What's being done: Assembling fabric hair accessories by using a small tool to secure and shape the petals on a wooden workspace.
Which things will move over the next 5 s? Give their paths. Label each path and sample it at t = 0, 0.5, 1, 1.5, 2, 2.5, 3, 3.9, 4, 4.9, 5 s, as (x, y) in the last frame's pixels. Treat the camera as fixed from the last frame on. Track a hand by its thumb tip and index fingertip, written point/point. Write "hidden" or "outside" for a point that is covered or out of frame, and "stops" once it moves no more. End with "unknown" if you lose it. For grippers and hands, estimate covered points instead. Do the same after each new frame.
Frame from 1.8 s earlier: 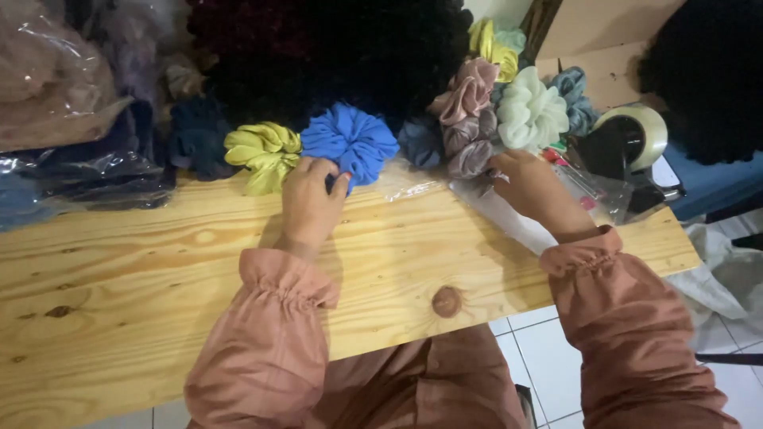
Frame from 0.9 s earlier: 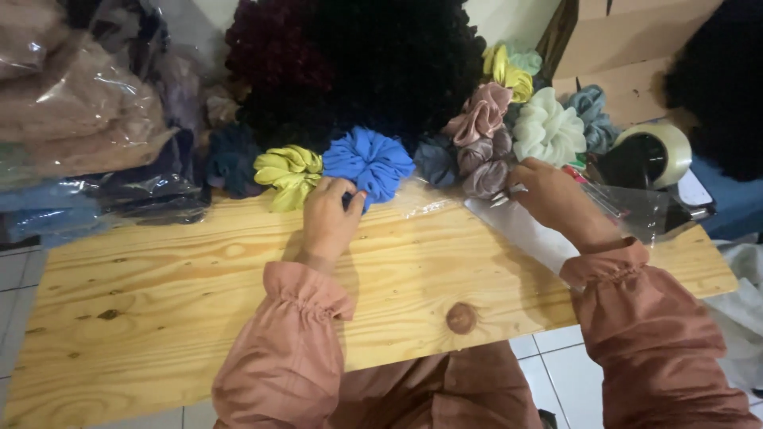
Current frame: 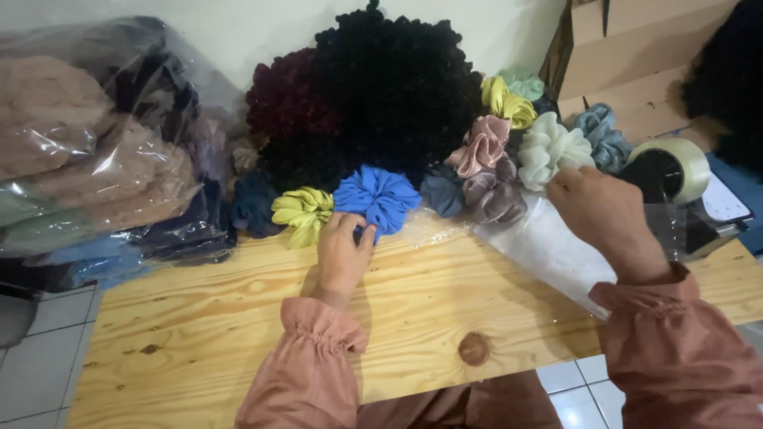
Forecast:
black ruffled scrunchie: hidden (401, 145) (410, 151) (442, 224) (459, 243) (424, 223) (417, 210) (420, 209) (424, 208) (419, 218) (417, 219)
small metal thread snips: (550, 191) (448, 153) (480, 129) (496, 163) (499, 167) (467, 205) (458, 219) (474, 216) (456, 217) (454, 210) (455, 207)
bright blue scrunchie: (376, 198) (376, 198) (379, 206) (377, 195) (360, 198) stops
left hand: (372, 227)/(365, 229) (373, 226)/(364, 223) (376, 216)/(358, 203) (385, 198)/(397, 180) (427, 233)/(412, 224) (397, 202)/(403, 212) (403, 200)/(402, 211) (420, 229)/(399, 195) (425, 233)/(402, 188) (411, 220)/(423, 199) (426, 219)/(420, 193)
right hand: (556, 180)/(568, 193) (443, 167)/(450, 139) (470, 131)/(472, 123) (475, 176)/(468, 173) (463, 177)/(475, 155) (448, 204)/(437, 191) (436, 222)/(430, 205) (454, 219)/(444, 216) (442, 223)/(429, 214) (449, 214)/(424, 198) (450, 216)/(426, 196)

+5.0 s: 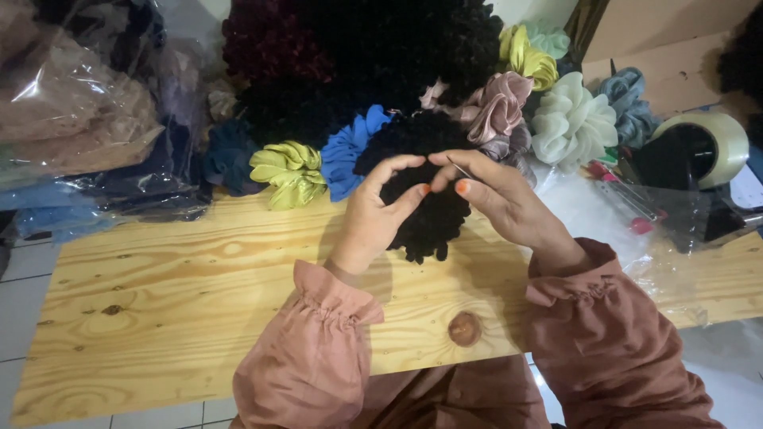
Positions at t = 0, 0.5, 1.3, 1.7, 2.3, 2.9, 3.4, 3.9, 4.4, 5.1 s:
small metal thread snips: (465, 174) (443, 188) (452, 180) (454, 177) (426, 194) (434, 176) (451, 167) (439, 173) (448, 160) (440, 177)
left hand: (429, 186)/(424, 155) (427, 192)/(427, 155) (411, 180)/(407, 142) (399, 185)/(391, 139) (386, 160)/(362, 135) (381, 166)/(370, 139) (392, 186)/(403, 169) (404, 182)/(388, 187) (409, 192)/(404, 152) (413, 185)/(394, 187)
right hand: (459, 184)/(432, 159) (451, 197)/(427, 169) (467, 187)/(439, 168) (467, 180)/(439, 162) (438, 198)/(406, 176) (447, 179)/(419, 168) (467, 172)/(436, 161) (450, 177)/(425, 167) (462, 166)/(433, 155) (453, 177)/(428, 170)

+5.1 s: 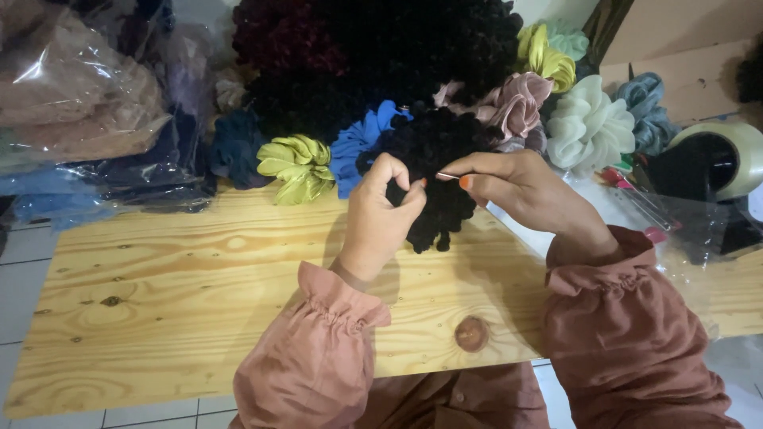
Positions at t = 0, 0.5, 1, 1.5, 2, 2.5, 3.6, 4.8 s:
small metal thread snips: (453, 178) (456, 162) (456, 168) (454, 168) (456, 170) (452, 186) (468, 160) (453, 171)
left hand: (424, 184)/(404, 186) (405, 185)/(402, 126) (406, 190)/(426, 167) (415, 173)/(411, 174) (400, 186)/(392, 171) (402, 163)/(399, 176) (435, 193)/(455, 183) (421, 186)/(421, 132)
right hand: (467, 178)/(442, 170) (472, 168)/(441, 151) (468, 171)/(437, 162) (467, 173)/(437, 160) (470, 173)/(439, 159) (461, 189)/(439, 182) (478, 162)/(444, 145) (465, 176)/(441, 163)

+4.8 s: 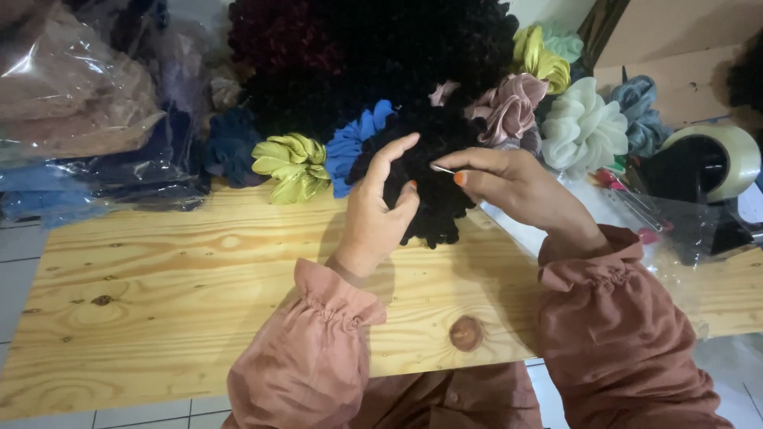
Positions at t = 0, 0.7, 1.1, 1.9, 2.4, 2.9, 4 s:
small metal thread snips: (448, 170) (447, 190) (442, 191) (441, 175) (443, 172) (448, 169) (436, 176)
left hand: (416, 186)/(416, 131) (405, 167)/(382, 156) (405, 180)/(395, 152) (400, 169)/(383, 149) (402, 174)/(398, 139) (387, 167)/(391, 145) (414, 164)/(406, 147)
right hand: (460, 176)/(436, 163) (458, 188)/(428, 173) (452, 194)/(427, 163) (455, 179)/(430, 165) (455, 177)/(425, 161) (459, 171)/(435, 158) (449, 183)/(424, 166)

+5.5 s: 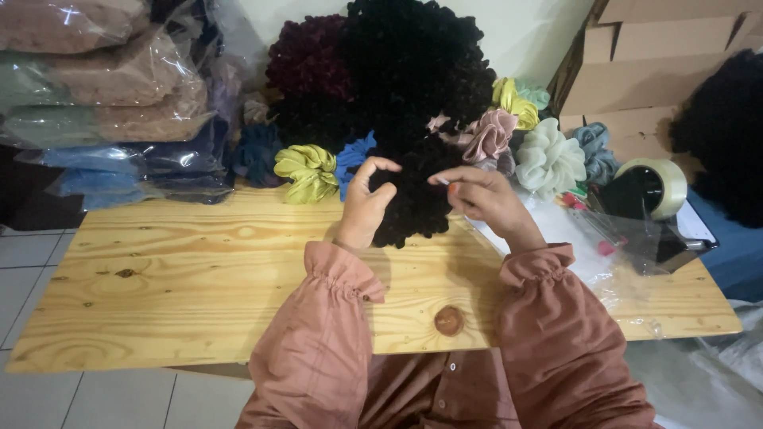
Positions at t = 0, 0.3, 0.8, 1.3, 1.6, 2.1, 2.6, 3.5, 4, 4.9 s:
black ruffled scrunchie: (414, 191) (412, 194) (413, 194) (411, 175) (413, 183) stops
small metal thread snips: (446, 182) (432, 191) (433, 182) (427, 152) (431, 167) (442, 166) (443, 168) (441, 164) (450, 157) (440, 166)
left hand: (391, 188)/(399, 165) (402, 178)/(400, 180) (406, 175)/(395, 180) (394, 146)/(386, 151) (402, 163)/(393, 165) (398, 179)/(411, 169) (413, 172)/(412, 176) (414, 176)/(403, 169) (414, 176)/(402, 161) (401, 173)/(392, 160)
right hand: (456, 187)/(436, 176) (439, 195)/(420, 171) (442, 187)/(425, 174) (437, 155)/(419, 144) (442, 169)/(423, 162) (451, 171)/(431, 163) (454, 173)/(434, 163) (449, 169)/(429, 158) (459, 164)/(440, 147) (446, 169)/(429, 161)

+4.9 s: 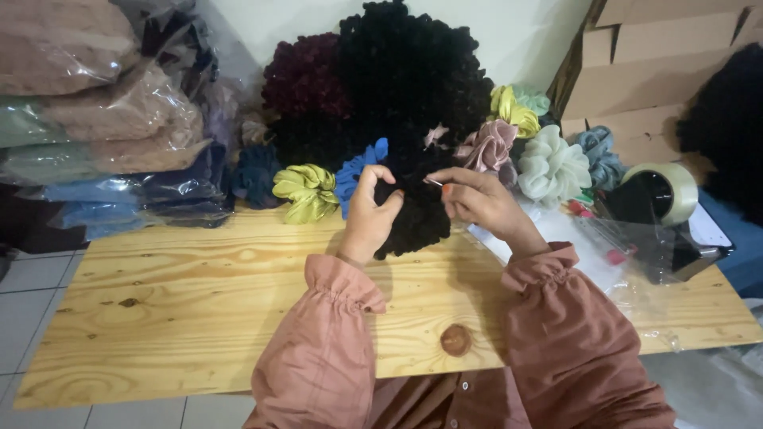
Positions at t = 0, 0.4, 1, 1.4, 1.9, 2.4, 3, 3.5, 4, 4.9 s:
small metal thread snips: (440, 184) (439, 183) (433, 192) (442, 178) (436, 204) (427, 212) (439, 193) stops
left hand: (401, 191)/(391, 178) (399, 190)/(389, 177) (414, 191)/(398, 171) (398, 187)/(383, 167) (403, 185)/(382, 175) (401, 179)/(389, 160) (418, 203)/(397, 167) (408, 197)/(389, 164) (416, 202)/(400, 151) (409, 201)/(392, 164)
right hand: (446, 187)/(428, 178) (449, 187)/(430, 179) (441, 193)/(427, 182) (452, 184)/(434, 168) (442, 204)/(421, 195) (436, 215)/(414, 195) (442, 198)/(425, 190) (443, 194)/(424, 182) (441, 196)/(423, 176) (444, 195)/(423, 184)

